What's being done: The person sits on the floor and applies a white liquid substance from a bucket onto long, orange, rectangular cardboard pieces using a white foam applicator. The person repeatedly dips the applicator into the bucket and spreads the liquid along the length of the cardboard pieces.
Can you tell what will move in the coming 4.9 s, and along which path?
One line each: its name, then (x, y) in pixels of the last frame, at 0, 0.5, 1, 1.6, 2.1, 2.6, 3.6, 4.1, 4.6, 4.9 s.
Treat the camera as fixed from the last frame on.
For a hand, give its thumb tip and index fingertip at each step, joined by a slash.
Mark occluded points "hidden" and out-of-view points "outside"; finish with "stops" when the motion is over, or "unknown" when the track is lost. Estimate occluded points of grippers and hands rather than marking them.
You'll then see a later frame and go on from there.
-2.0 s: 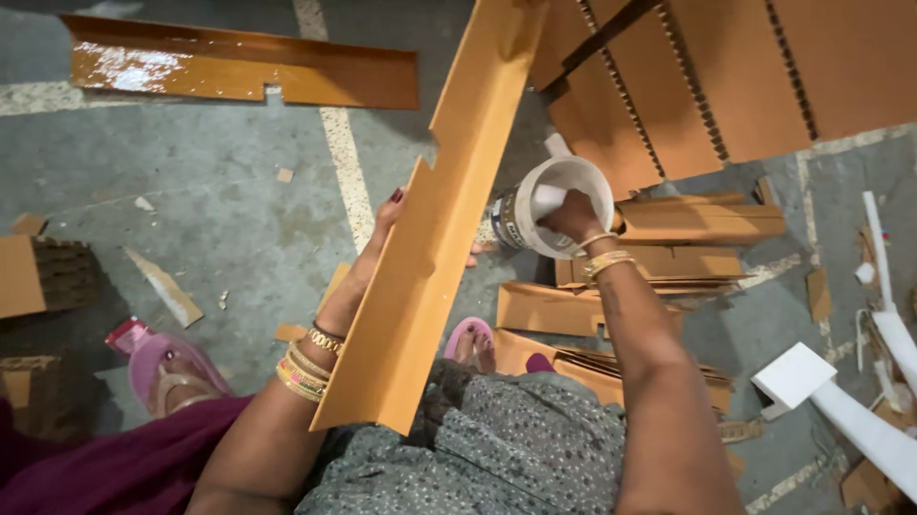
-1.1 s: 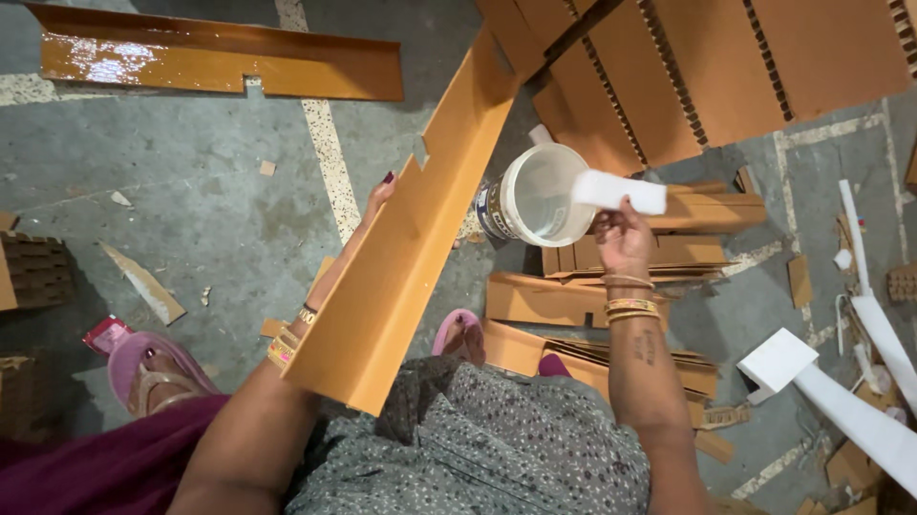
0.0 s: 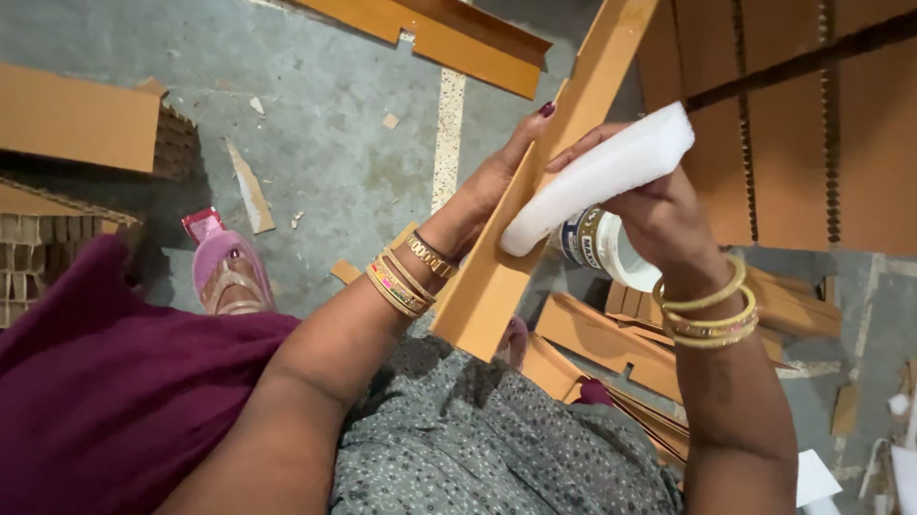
long orange folded cardboard piece: (552, 172) (536, 183) (528, 184) (539, 197) (565, 214) (551, 211) (536, 183) (533, 176) (517, 171) (516, 158)
white foam applicator strip: (602, 172) (582, 192) (588, 227) (600, 121) (670, 69) (642, 122) (561, 276) (554, 230) (547, 252) (501, 316)
left hand: (542, 114)/(585, 143) (538, 126)/(563, 135) (521, 117)/(552, 142) (531, 131)/(568, 144) (569, 194)/(584, 169) (561, 217)/(575, 169) (532, 161)/(547, 137) (529, 153)/(552, 141) (510, 117)/(539, 148) (499, 123)/(529, 137)
right hand: (590, 197)/(585, 141) (557, 246)/(564, 157) (548, 277)/(567, 212) (555, 166)/(591, 116) (672, 47)/(697, 38) unknown

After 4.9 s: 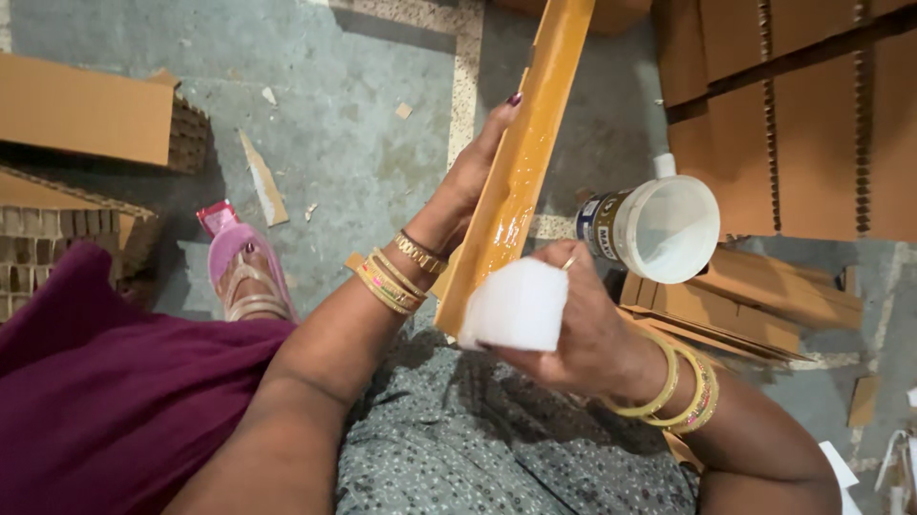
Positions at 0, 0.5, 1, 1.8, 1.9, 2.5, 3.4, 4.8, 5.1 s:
long orange folded cardboard piece: (530, 143) (559, 174) (598, 173) (700, 127) (694, 119) (548, 101) (566, 127) (561, 107) (562, 119)
white foam applicator strip: (516, 305) (696, 110) (725, 124) (665, 245) (696, 238) (554, 222) (622, 198) (578, 210) (648, 148)
left hand: (513, 106)/(543, 121) (561, 144)/(583, 127) (571, 169)/(611, 154) (549, 244)/(600, 161) (546, 248)/(597, 158) (502, 159)/(541, 81) (543, 205)/(561, 87) (544, 183)/(550, 73) (549, 196)/(557, 82)
right hand: (488, 341)/(493, 304) (625, 150)/(665, 116) (662, 144)/(705, 113) (692, 209)/(752, 169) (694, 209)/(749, 170) (550, 222)/(550, 197) (597, 183)/(626, 164) (576, 199)/(588, 182) (620, 135)/(667, 122)

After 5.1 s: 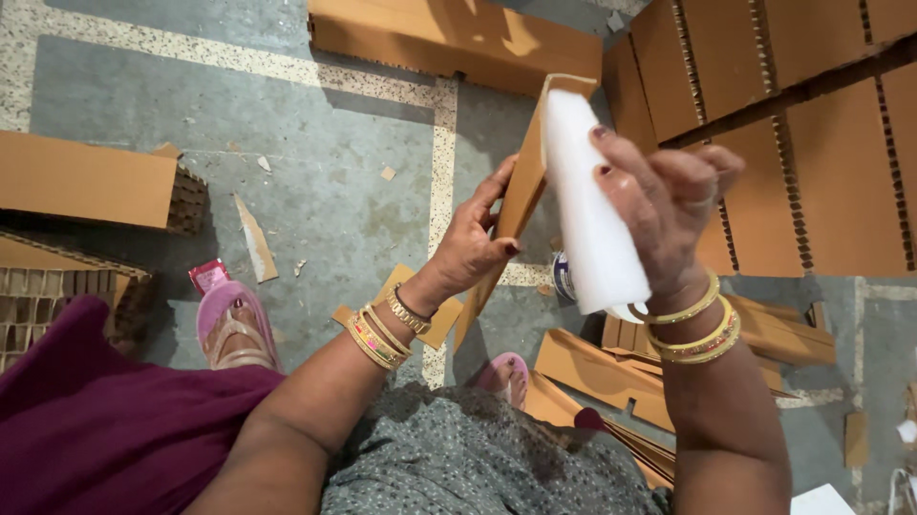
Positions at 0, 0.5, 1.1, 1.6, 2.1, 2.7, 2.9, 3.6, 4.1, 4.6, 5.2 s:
long orange folded cardboard piece: (523, 186) (509, 181) (490, 183) (487, 197) (486, 196) (474, 186) (471, 176) (445, 169) (427, 159) (430, 162) (426, 169)
white foam applicator strip: (590, 207) (715, 172) (563, 259) (643, 181) (713, 169) (732, 202) (742, 207) (637, 240) (660, 253) (669, 256) (640, 247)
left hand: (516, 251)/(518, 156) (476, 234)/(511, 165) (443, 209)/(497, 166) (449, 215)/(497, 174) (441, 204)/(491, 193) (436, 195)/(474, 169) (431, 194)/(470, 172) (436, 220)/(433, 176) (373, 177)/(408, 184) (381, 177)/(420, 164) (410, 199)/(399, 147)
right hand: (568, 198)/(602, 186) (634, 165)/(688, 136) (546, 260)/(557, 236) (574, 194)/(615, 149) (652, 197)/(724, 164) (687, 208)/(725, 188) (718, 210)/(727, 202) (621, 251)/(631, 246) (669, 256)/(667, 258) (692, 257)/(678, 264) (665, 249)/(651, 253)

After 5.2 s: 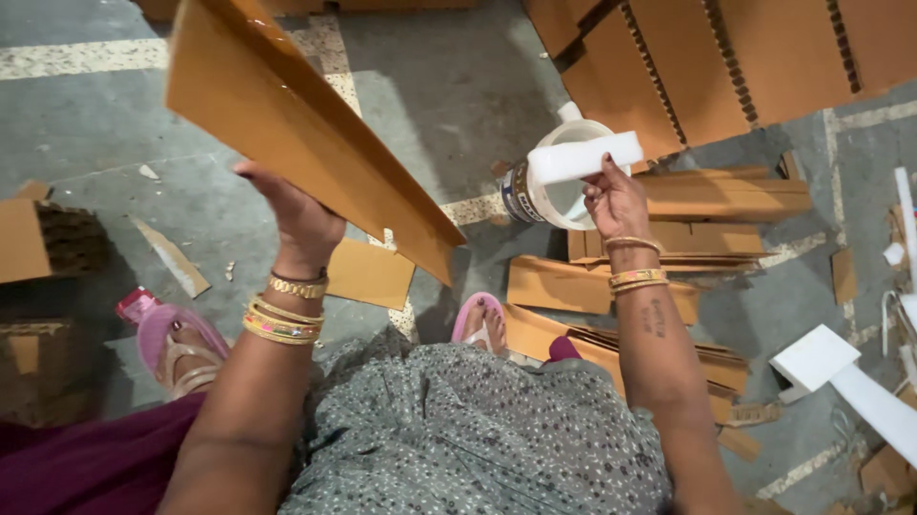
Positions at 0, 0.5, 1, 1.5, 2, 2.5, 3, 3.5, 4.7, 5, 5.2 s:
long orange folded cardboard piece: (301, 143) (362, 152) (363, 166) (362, 172) (364, 172) (362, 169) (354, 163) (318, 163) (323, 161) (326, 156) (331, 157)
white foam applicator strip: (585, 157) (494, 102) (404, 82) (419, 64) (419, 96) (397, 104) (423, 164) (400, 60) (402, 103) (403, 76) (395, 58)
left hand: (289, 184)/(265, 126) (297, 166)/(350, 130) (302, 178)/(340, 150) (305, 189)/(349, 139) (304, 188)/(347, 134) (300, 188)/(348, 133) (295, 194)/(348, 145) (266, 185)/(300, 118) (282, 190)/(294, 102) (302, 202)/(296, 97) (303, 199)/(305, 106)
right hand: (610, 154)/(598, 161) (528, 109)/(515, 89) (420, 113)/(423, 74) (419, 93)/(434, 55) (412, 129)/(419, 95) (391, 138)/(383, 94) (411, 179)/(391, 157) (381, 100)/(375, 85) (382, 123)/(386, 103) (383, 100)/(393, 63) (381, 88)/(390, 43)

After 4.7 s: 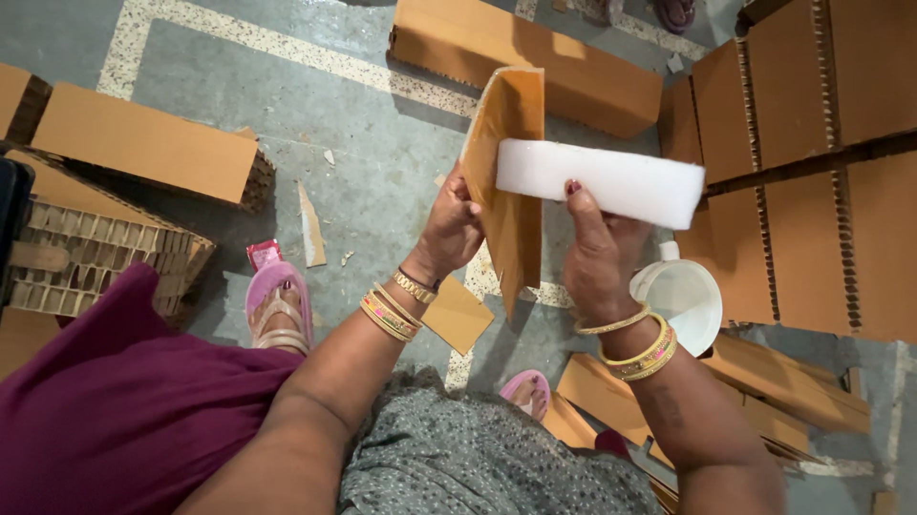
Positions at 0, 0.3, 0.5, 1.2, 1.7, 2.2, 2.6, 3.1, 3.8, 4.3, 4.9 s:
long orange folded cardboard piece: (504, 197) (511, 195) (511, 197) (509, 219) (498, 186) (496, 184) (515, 194) (516, 232) (490, 219) (489, 216) (493, 234)
white foam applicator strip: (599, 180) (620, 163) (620, 149) (601, 186) (569, 231) (619, 218) (592, 201) (610, 225) (577, 224) (599, 241) (571, 221)
left hand: (474, 206)/(497, 147) (487, 221)/(502, 144) (483, 219)/(502, 153) (494, 202)/(509, 172) (444, 214)/(494, 159) (469, 206)/(488, 172) (530, 241)/(530, 198) (531, 286)/(528, 200) (480, 274)/(476, 170) (498, 287)/(489, 179) (495, 291)/(489, 189)
right hand: (576, 189)/(585, 176) (595, 174)/(616, 152) (598, 165)/(620, 138) (596, 200)/(568, 160) (566, 229)/(543, 211) (600, 234)/(611, 216) (576, 220)/(580, 201) (578, 243)/(587, 231) (553, 233)/(559, 228) (548, 250)/(557, 229) (540, 239)/(551, 228)

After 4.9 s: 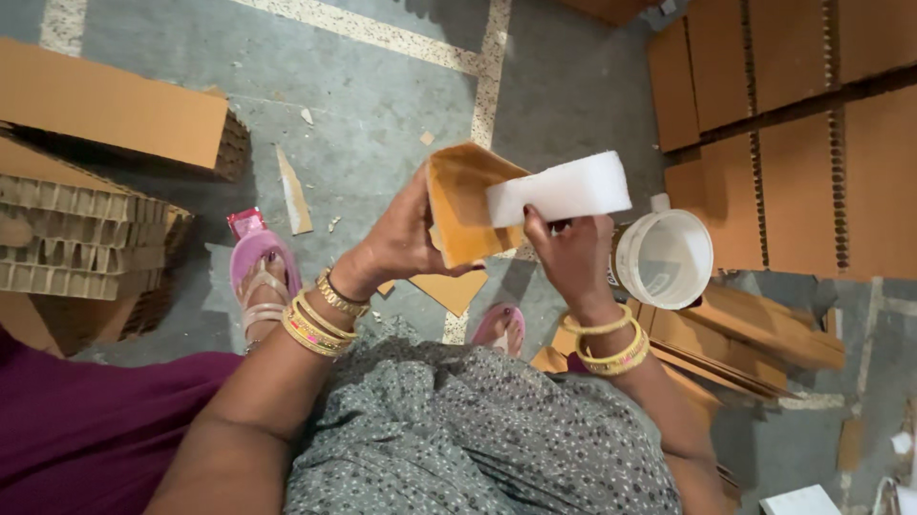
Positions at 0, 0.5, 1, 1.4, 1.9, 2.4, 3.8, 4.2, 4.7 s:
long orange folded cardboard piece: (473, 207) (471, 195) (465, 200) (465, 194) (470, 191) (470, 217) (484, 182) (464, 178) (461, 181)
white foam applicator strip: (559, 190) (566, 188) (567, 175) (526, 207) (600, 186) (557, 200) (568, 214) (568, 208) (553, 202)
left hand: (477, 270)/(467, 156) (466, 261)/(454, 154) (471, 262)/(458, 151) (472, 258)/(458, 154) (472, 254)/(460, 144) (493, 272)/(485, 150) (475, 246)/(466, 139) (467, 248)/(459, 141) (457, 243)/(449, 150)
right hand: (525, 210)/(536, 198) (548, 203)/(557, 199) (536, 195)/(534, 194) (518, 206)/(529, 181) (559, 199)/(562, 191) (507, 204)/(514, 186) (541, 223)/(551, 215) (532, 231)/(532, 225) (531, 213)/(536, 201)

